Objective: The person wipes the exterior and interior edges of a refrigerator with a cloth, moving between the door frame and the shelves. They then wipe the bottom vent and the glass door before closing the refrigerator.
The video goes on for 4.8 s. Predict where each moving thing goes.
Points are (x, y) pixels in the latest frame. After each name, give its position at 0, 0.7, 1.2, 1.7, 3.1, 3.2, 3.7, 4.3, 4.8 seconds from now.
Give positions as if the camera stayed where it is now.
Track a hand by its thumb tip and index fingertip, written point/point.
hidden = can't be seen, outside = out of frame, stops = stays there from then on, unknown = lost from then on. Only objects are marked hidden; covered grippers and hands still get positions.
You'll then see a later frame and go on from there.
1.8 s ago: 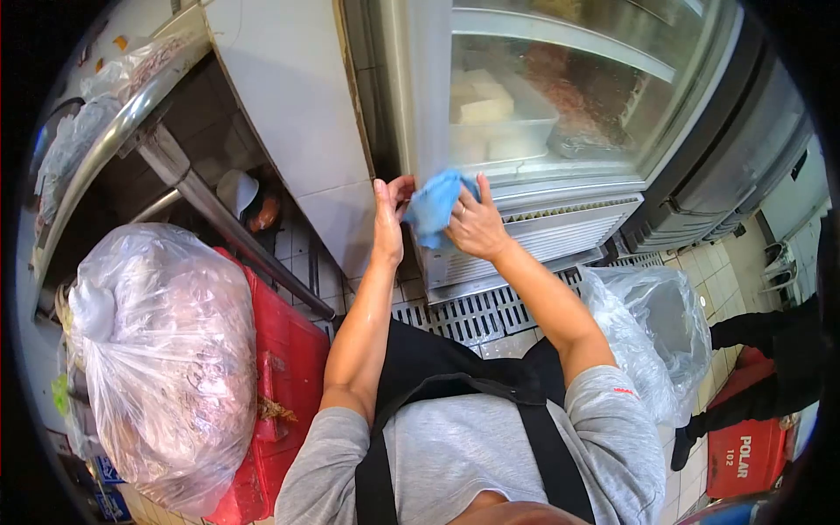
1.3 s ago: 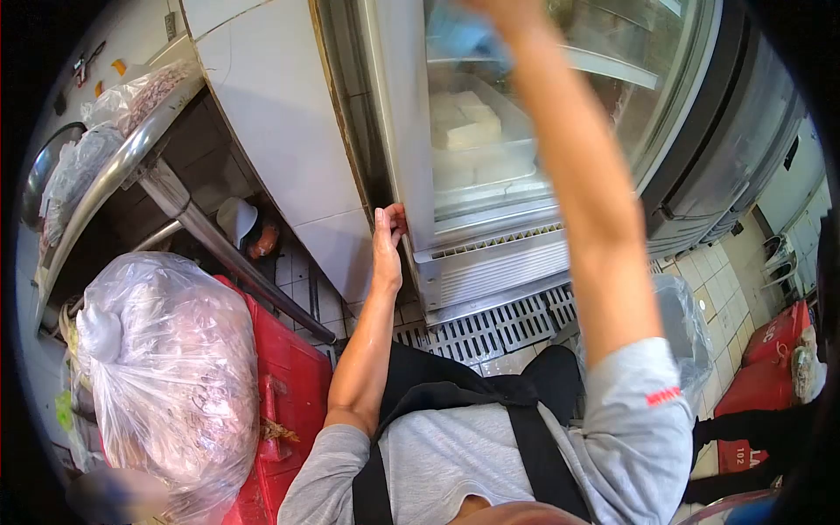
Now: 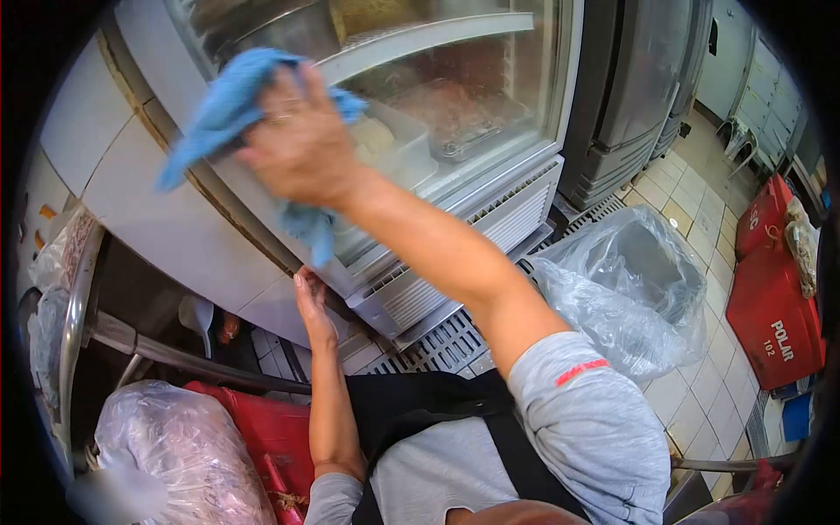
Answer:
blue cleaning cloth: (256, 118) outside (309, 223) (198, 62) (592, 456) (622, 436) (84, 117) hidden hidden
glass refrigerator door: (387, 105) (387, 105) (387, 105) (374, 57) (749, 110) (738, 96) (740, 43) hidden hidden
left hand: (297, 279)/(311, 262) (311, 273)/(311, 264) (295, 279)/(316, 265) (294, 277)/(318, 267) (504, 486)/(502, 450) (509, 488)/(509, 463) (72, 123)/(105, 102) unknown
right hand: (259, 152)/(273, 132) outside (288, 263)/(282, 226) unknown

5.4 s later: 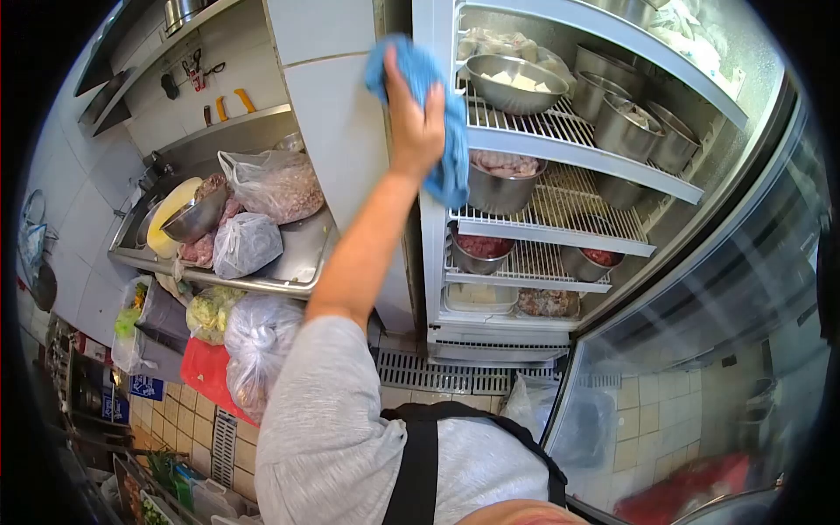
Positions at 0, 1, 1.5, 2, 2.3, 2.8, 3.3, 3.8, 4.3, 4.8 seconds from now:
blue cleaning cloth: (430, 108) (430, 152) (438, 181) (427, 306) (440, 263) (437, 297) (436, 334) (455, 329) (512, 339) (546, 361)
glass refrigerator door: (702, 361) (695, 386) (675, 405) (666, 410) (659, 422) (643, 413) (623, 416) (622, 421) (626, 421) (629, 427)
left hand: (438, 86)/(394, 51) (440, 100)/(410, 73) (432, 134)/(394, 108) (426, 285)/(416, 273) (425, 224)/(406, 198) (428, 303)/(421, 290) (428, 341)/(419, 339) (457, 340)/(451, 330) (500, 340)/(502, 326) (534, 364)/(540, 352)
right hand: (570, 495)/(594, 486) (551, 502)/(572, 494) (551, 503)/(569, 494) (554, 505)/(569, 496) (552, 506)/(569, 495) (547, 502)/(566, 492) (535, 501)/(550, 495) (544, 498)/(562, 490) (549, 503)/(568, 496) (555, 500)/(572, 496)

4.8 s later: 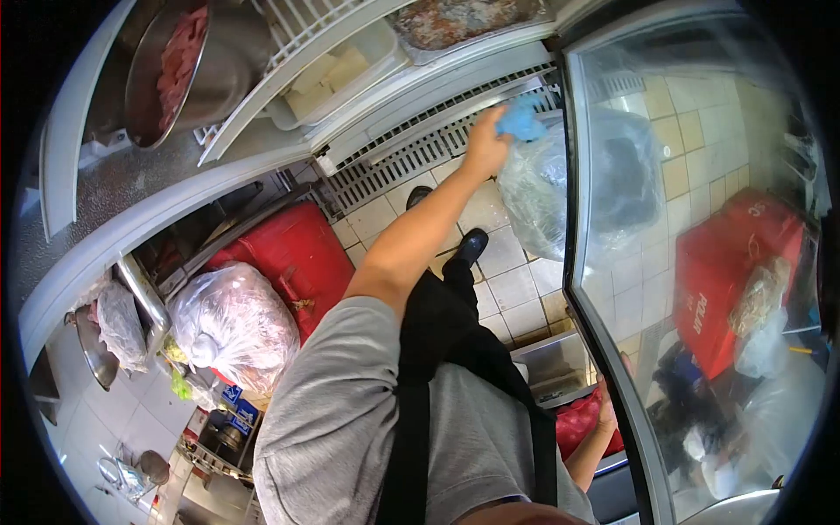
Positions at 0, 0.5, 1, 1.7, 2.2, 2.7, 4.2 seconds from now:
blue cleaning cloth: (521, 119) (506, 80) (497, 70) (515, 65) (461, 83) (379, 147) (502, 81)
glass refrigerator door: (702, 236) (707, 251) (706, 253) (707, 246) (708, 244) (702, 241) (697, 228)
left hand: (501, 132)/(503, 106) (498, 93)/(493, 68) (500, 93)/(496, 69) (523, 84)/(522, 63) (476, 98)/(480, 81) (360, 161)/(364, 150) (488, 86)/(492, 74)
right hand: (598, 375)/(624, 356) (613, 369)/(636, 350) (632, 357)/(639, 354) (661, 345)/(662, 344) (659, 345)/(659, 342) (664, 341)/(664, 338) (666, 340)/(672, 337)

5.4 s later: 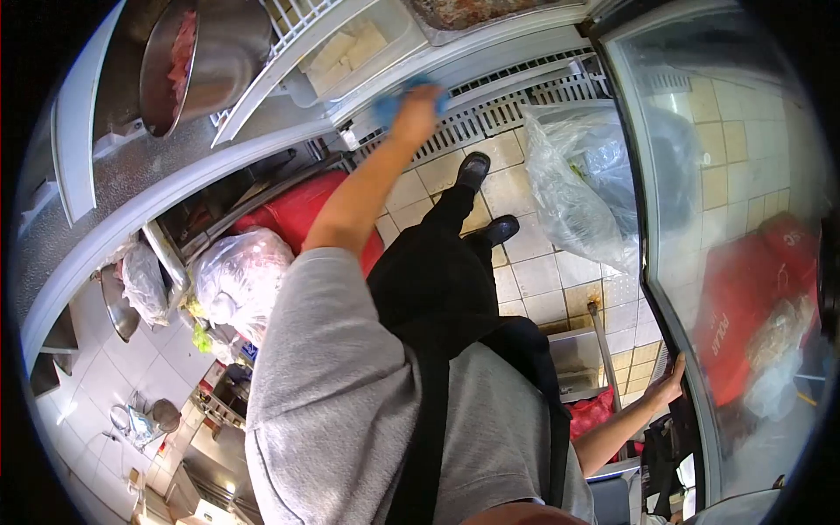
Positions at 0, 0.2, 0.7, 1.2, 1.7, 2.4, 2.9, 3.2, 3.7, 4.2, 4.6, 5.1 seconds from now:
blue cleaning cloth: (404, 101) (411, 101) (366, 129) (356, 143) (333, 144) (326, 162) (347, 162) (506, 113) (601, 148) (594, 89) (604, 229) (603, 137)
glass refrigerator door: (728, 243) (730, 233) (731, 235) (727, 234) (729, 230) (727, 235) (749, 277) (744, 283) (729, 280) stops
left hand: (421, 109)/(431, 87) (425, 128)/(430, 96) (398, 136)/(395, 110) (345, 159)/(347, 149) (338, 148)/(313, 139) (331, 172)/(326, 166) (335, 157)/(335, 162) (507, 95)/(491, 82) (615, 163)/(599, 140) (597, 90)/(596, 85) (610, 208)/(602, 196) (610, 127)/(604, 118)
right hand: (683, 354)/(689, 352) (683, 355)/(688, 354) (683, 357)/(687, 353) (680, 357)/(681, 354) (679, 357)/(679, 354) (676, 359)/(678, 355) (674, 357)/(682, 356) (658, 366)/(668, 363) (634, 369)/(640, 368) stops

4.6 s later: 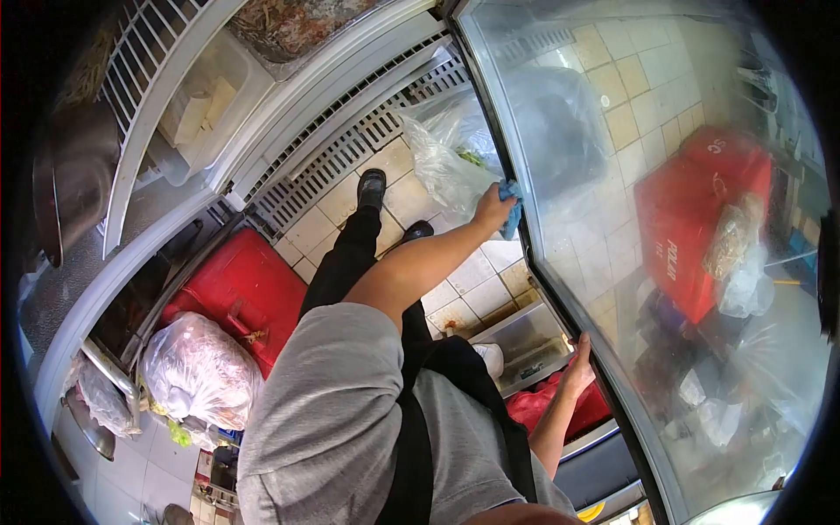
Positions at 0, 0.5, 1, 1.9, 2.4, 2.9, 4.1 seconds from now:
blue cleaning cloth: (511, 207) (482, 115) (481, 121) (462, 61) (502, 172) (465, 19) (447, 21)
left hand: (510, 185)/(500, 175) (486, 103)/(479, 96) (482, 93)/(475, 95) (465, 53)/(461, 52) (509, 170)/(501, 161) (475, 30)/(460, 18) (449, 47)/(450, 21)

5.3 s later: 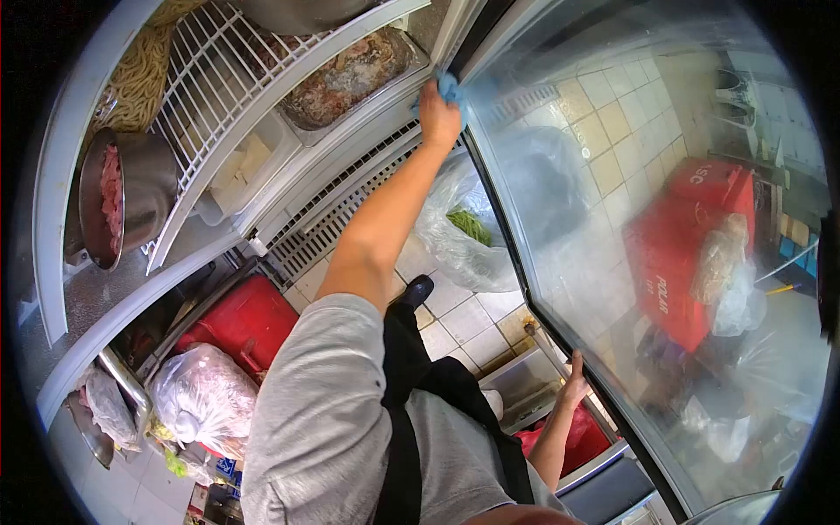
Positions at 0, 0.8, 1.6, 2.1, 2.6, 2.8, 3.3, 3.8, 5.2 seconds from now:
blue cleaning cloth: (449, 94) (434, 94) (472, 156) (508, 289) (457, 316) (507, 312) (464, 387) (441, 411) (391, 389)
glass refrigerator door: (656, 236) (645, 239) (645, 242) (645, 267) (648, 318) (650, 321) (666, 366) (621, 447) (525, 496)
left hand: (451, 99)/(439, 83) (447, 103)/(434, 92) (469, 164)/(469, 148) (514, 303)/(518, 291) (473, 306)/(471, 307) (509, 308)/(510, 305) (471, 386)/(476, 377) (450, 422)/(456, 398) (388, 400)/(393, 383)
right hand: (579, 351)/(577, 355) (582, 347)/(581, 351) (577, 348)/(579, 353) (574, 349)/(579, 351) (564, 354)/(566, 356) (560, 354)/(565, 356) (524, 375)/(538, 365) (459, 458)/(484, 440) (412, 487)/(428, 477)

